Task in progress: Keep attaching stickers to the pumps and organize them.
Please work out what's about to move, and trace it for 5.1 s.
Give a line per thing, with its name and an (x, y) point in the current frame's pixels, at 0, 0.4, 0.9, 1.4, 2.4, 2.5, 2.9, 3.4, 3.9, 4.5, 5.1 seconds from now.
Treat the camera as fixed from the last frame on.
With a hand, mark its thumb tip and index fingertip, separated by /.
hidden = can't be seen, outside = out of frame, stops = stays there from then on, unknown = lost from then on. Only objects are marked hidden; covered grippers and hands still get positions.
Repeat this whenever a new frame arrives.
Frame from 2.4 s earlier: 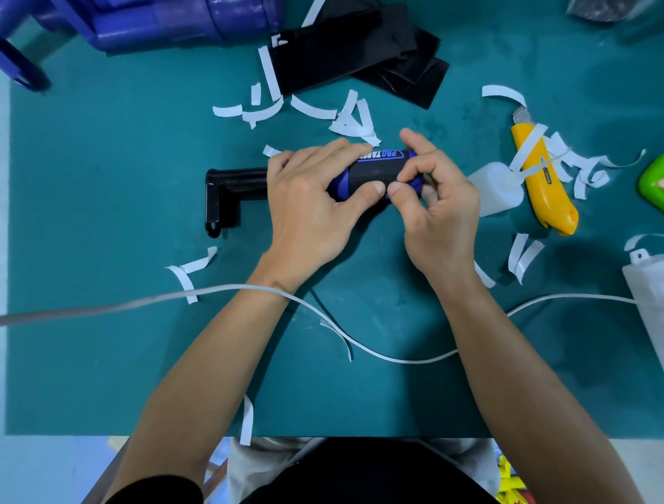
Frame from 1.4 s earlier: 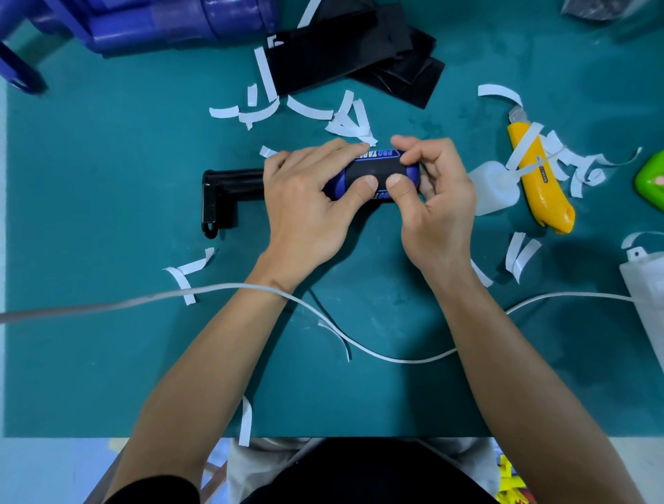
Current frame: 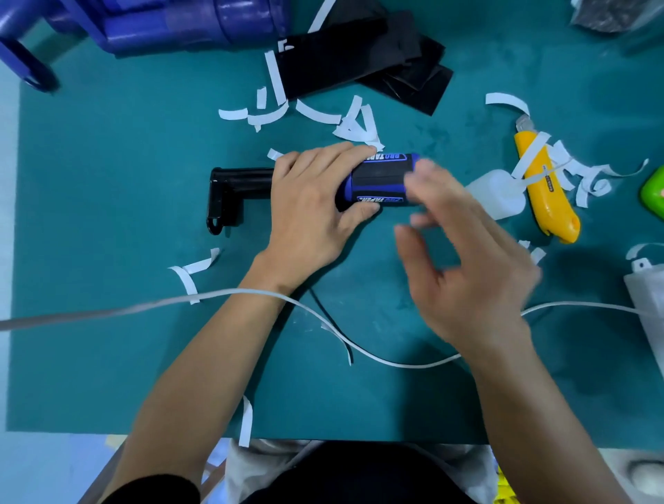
translucent glue bottle with long nozzle: (498, 194) (496, 195) (482, 156) (485, 162) (487, 170) (480, 174) (461, 181) (453, 186) stops
right hand: (420, 218)/(421, 180) (469, 217)/(491, 178) (466, 167)/(486, 150) (472, 178)/(480, 158) (439, 171)/(461, 176) (434, 177)/(449, 180) (420, 176)/(439, 185) (415, 176)/(428, 189) (415, 174)/(437, 182) (416, 181)/(424, 197) (420, 179)/(420, 197)

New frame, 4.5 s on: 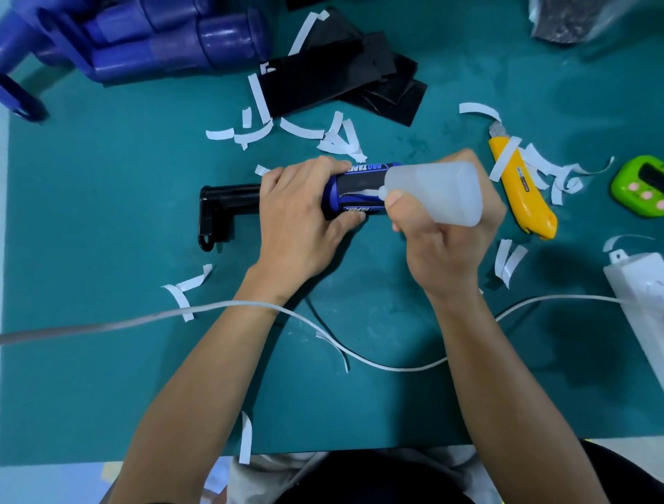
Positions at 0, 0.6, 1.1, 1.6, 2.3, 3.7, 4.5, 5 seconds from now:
translucent glue bottle with long nozzle: (431, 192) (432, 192) (431, 193) (431, 194) (441, 193) (461, 191) (482, 190) (489, 189)
right hand: (398, 188)/(406, 202) (400, 186)/(403, 203) (399, 185)/(404, 200) (398, 187)/(409, 200) (408, 186)/(413, 202) (427, 183)/(438, 200) (437, 182)/(486, 180) unknown

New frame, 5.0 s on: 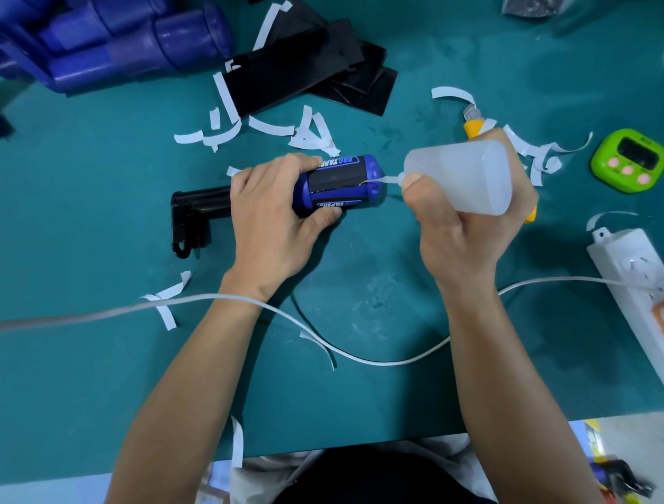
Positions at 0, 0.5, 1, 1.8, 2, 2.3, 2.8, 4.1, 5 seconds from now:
translucent glue bottle with long nozzle: (454, 178) (461, 177) (523, 133) (410, 118) (411, 109) (409, 112) (406, 116) stops
left hand: (341, 211)/(317, 169) (340, 211)/(315, 171) (341, 211)/(314, 169) (342, 211)/(317, 168) (344, 211)/(318, 171) (345, 208)/(319, 169) (345, 209)/(317, 168) (340, 201)/(319, 169) (337, 194)/(319, 169)

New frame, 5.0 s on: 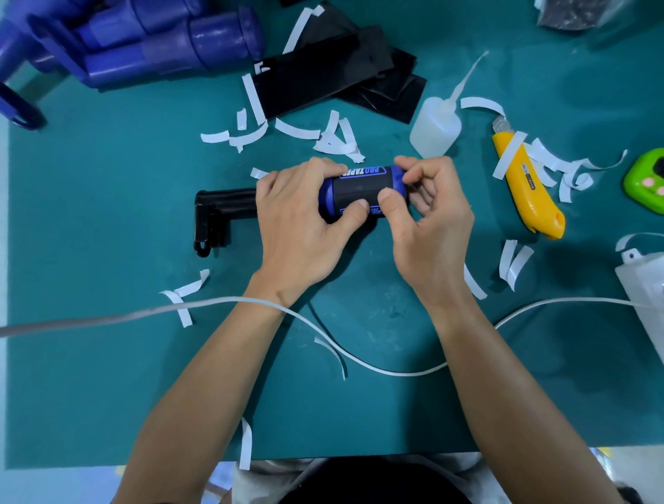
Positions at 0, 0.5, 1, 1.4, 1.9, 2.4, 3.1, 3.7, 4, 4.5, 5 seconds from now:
left hand: (360, 201)/(343, 174) (357, 198)/(342, 175) (357, 198)/(343, 177) (356, 200)/(342, 176) (357, 200)/(343, 176) (344, 218)/(341, 173) (339, 205)/(340, 171) (333, 196)/(338, 173) (333, 196)/(338, 172) (337, 220)/(341, 172) (333, 222)/(340, 174)
right hand: (389, 193)/(408, 183) (393, 194)/(404, 180) (375, 197)/(388, 158) (392, 198)/(397, 149) (387, 200)/(395, 154) (377, 203)/(381, 167) (365, 202)/(381, 170) (362, 204)/(379, 170) (362, 203)/(377, 169) (349, 188)/(365, 165) (343, 194)/(359, 159)

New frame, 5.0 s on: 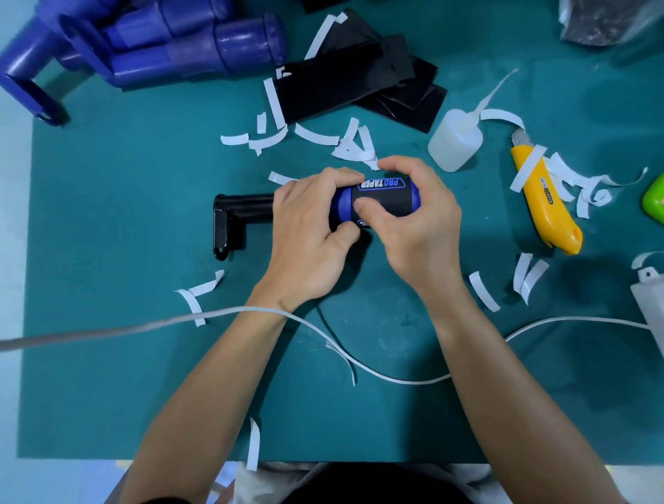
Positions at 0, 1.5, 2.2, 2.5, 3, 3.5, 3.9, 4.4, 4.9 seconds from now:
blue and black pump with ProTaper sticker: (332, 205) (335, 206) (335, 205) (335, 206) (335, 205) (334, 203) (334, 203) (342, 208) (362, 259)
left hand: (350, 229)/(359, 181) (349, 195)/(356, 181) (342, 190)/(355, 181) (339, 193)/(352, 182) (340, 192)/(347, 159) (336, 190)/(350, 164) (337, 194)/(347, 161) (342, 228)/(341, 189) (348, 198)/(355, 163)
right hand: (362, 202)/(379, 168) (409, 208)/(388, 175) (398, 194)/(395, 168) (403, 198)/(393, 165) (409, 198)/(402, 159) (408, 220)/(399, 162) (409, 198)/(394, 169) (402, 218)/(432, 144) (387, 187)/(375, 170)

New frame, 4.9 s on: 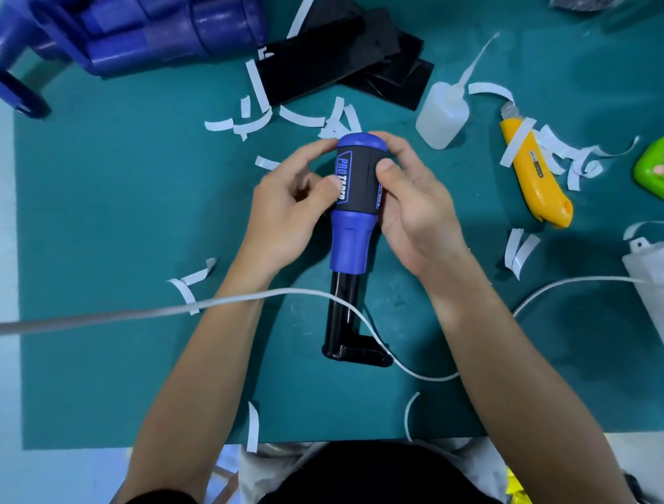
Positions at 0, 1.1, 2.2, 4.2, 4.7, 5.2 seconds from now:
blue and black pump with ProTaper sticker: (352, 241) (357, 250) (355, 254) hidden (293, 180) (367, 205)
left hand: (335, 180)/(340, 144) (349, 179)/(342, 136) (344, 180)/(352, 139) unknown
right hand: (373, 167)/(362, 150) (372, 179)/(357, 157) (360, 218)/(349, 154) (324, 211)/(315, 198) (372, 228)/(361, 191) (386, 216)/(386, 195)

